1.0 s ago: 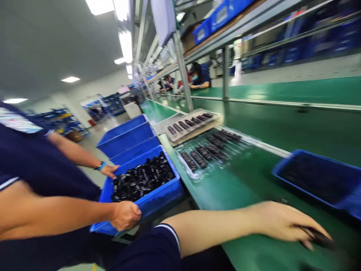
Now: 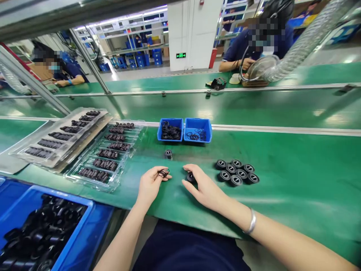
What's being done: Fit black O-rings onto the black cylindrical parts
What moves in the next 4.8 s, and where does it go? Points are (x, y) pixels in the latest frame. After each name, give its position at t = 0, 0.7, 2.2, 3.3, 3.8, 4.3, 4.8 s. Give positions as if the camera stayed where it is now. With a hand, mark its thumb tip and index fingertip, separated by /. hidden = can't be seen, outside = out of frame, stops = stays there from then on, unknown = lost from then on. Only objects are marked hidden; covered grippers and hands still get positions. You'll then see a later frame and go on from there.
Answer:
bunch of black O-rings: (164, 173) (168, 182) hidden hidden hidden hidden hidden
black cylindrical part: (191, 178) (174, 180) (185, 184) stops
left hand: (164, 172)/(168, 170) (168, 181)/(175, 178) (176, 199)/(184, 196) (177, 204)/(186, 200) (180, 206)/(186, 201) (181, 207)/(189, 201) (183, 207)/(188, 201)
right hand: (184, 181)/(182, 169) (177, 178)/(178, 180) (178, 177)/(180, 180) (183, 178)/(178, 181) (182, 178)/(178, 179) (183, 171)/(179, 178) (180, 178)/(179, 181)

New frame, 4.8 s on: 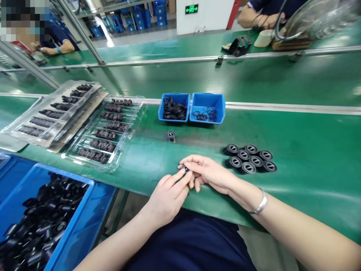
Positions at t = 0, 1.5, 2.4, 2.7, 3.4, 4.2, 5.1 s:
black cylindrical part: (186, 169) (168, 139) stops
black cylindrical part: (235, 162) (235, 162) (191, 167) (187, 168) (188, 166) (192, 171) (191, 169)
left hand: (185, 193)/(191, 187) (167, 157)/(172, 158) (174, 173)/(182, 171) (176, 173)/(185, 170) (170, 175)/(179, 171) (182, 186)/(190, 183) (184, 191)/(193, 187)
right hand: (184, 164)/(182, 166) (190, 160)/(186, 159) (194, 175)/(189, 168) (183, 175)/(190, 180) (190, 160)/(195, 168) (184, 164)/(187, 165) (194, 163)/(184, 164)

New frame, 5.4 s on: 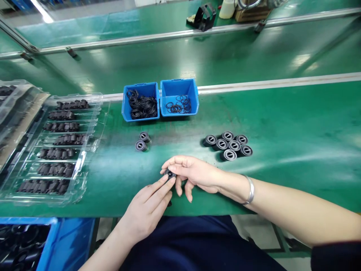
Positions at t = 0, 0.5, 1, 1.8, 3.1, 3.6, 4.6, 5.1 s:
bunch of black O-rings: hidden hidden hidden hidden (162, 183) (165, 184) (169, 195) (171, 196)
black cylindrical part: (170, 174) (170, 175) (167, 166) (148, 135) (134, 140) stops
black cylindrical part: (210, 141) (210, 141) (210, 141) hidden (171, 170) (174, 171) (175, 169) (176, 174)
left hand: (164, 201)/(174, 194) (168, 199)/(176, 191) (167, 187)/(174, 180) (149, 154)/(154, 153) (163, 180)/(171, 175) (161, 181)/(170, 174) (164, 192)/(174, 185) (169, 194)/(178, 188)
right hand: (168, 166)/(164, 169) (169, 160)/(164, 167) (173, 158)/(167, 154) (193, 151)/(186, 144) (171, 180)/(175, 181) (175, 180)/(182, 180) (178, 164)/(182, 168) (170, 168)/(173, 168)

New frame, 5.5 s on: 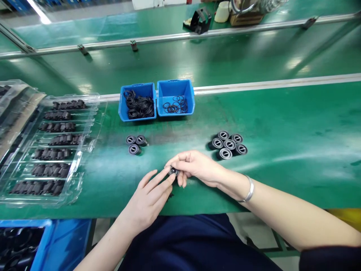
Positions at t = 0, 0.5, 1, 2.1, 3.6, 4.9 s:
bunch of black O-rings: (170, 196) hidden hidden hidden (120, 191) (152, 187)
black cylindrical part: (173, 171) (171, 171) (170, 169) (157, 159) (141, 165) (141, 165)
black cylindrical part: (217, 144) (217, 144) (217, 144) (217, 144) (217, 144) (174, 164)
left hand: (166, 194)/(174, 189) (167, 199)/(174, 189) (169, 198)/(176, 187) (157, 183)/(162, 178) (124, 188)/(128, 181) (154, 184)/(159, 177)
right hand: (168, 165)/(166, 168) (173, 167)/(164, 167) (169, 164)/(164, 164) (164, 161)/(162, 152) (174, 165)/(171, 146) (175, 161)/(181, 166)

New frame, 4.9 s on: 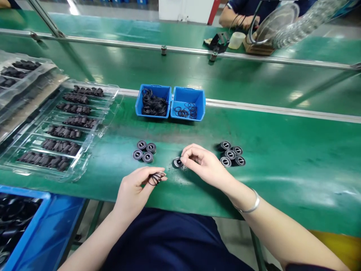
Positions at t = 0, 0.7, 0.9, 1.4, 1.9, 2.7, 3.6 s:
black cylindrical part: (178, 163) (179, 162) (177, 165) (176, 169) (175, 167) (175, 169) (162, 150)
left hand: (158, 176)/(164, 171) (170, 184)/(178, 178) (165, 188)/(176, 181) (165, 190)/(174, 183) (166, 190)/(174, 185) (168, 194)/(176, 189) (162, 171)/(165, 168)
right hand: (181, 159)/(185, 164) (181, 157)/(183, 156) (177, 160)/(176, 161) (169, 164)/(173, 163) (180, 166)/(172, 161) (175, 164)/(169, 164) (178, 166)/(173, 157)

